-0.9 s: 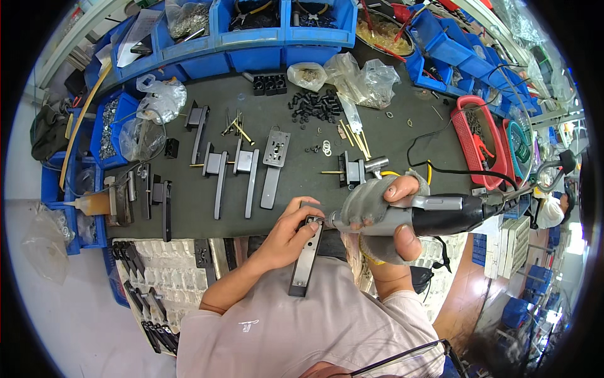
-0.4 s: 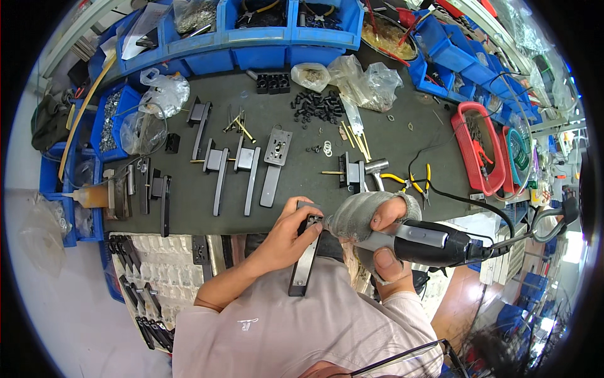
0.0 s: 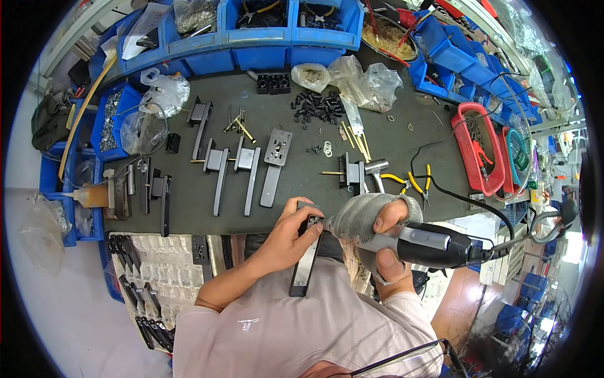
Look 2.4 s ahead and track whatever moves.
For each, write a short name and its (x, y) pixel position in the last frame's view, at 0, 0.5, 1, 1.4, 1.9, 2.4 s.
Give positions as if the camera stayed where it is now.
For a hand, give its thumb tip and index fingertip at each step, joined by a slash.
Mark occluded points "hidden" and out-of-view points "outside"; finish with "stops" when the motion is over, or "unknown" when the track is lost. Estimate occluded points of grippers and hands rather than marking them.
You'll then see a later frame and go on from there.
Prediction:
black and grey electric screwdriver: (409, 243) (405, 246) (439, 214) (434, 113) (423, 124) (423, 124)
grey door handle with brass spindle: (306, 252) (306, 252) (308, 244) (279, 206) (279, 199) (274, 204)
left hand: (319, 228)/(320, 215) (319, 228)/(319, 215) (322, 218)/(324, 209) (262, 168)/(292, 173) (279, 168)/(303, 171) (290, 179)/(298, 179)
right hand: (368, 257)/(369, 217) (376, 267)/(372, 221) (436, 237)/(422, 179) (410, 107)/(419, 101) (331, 198)/(341, 177) (316, 213)/(318, 210)

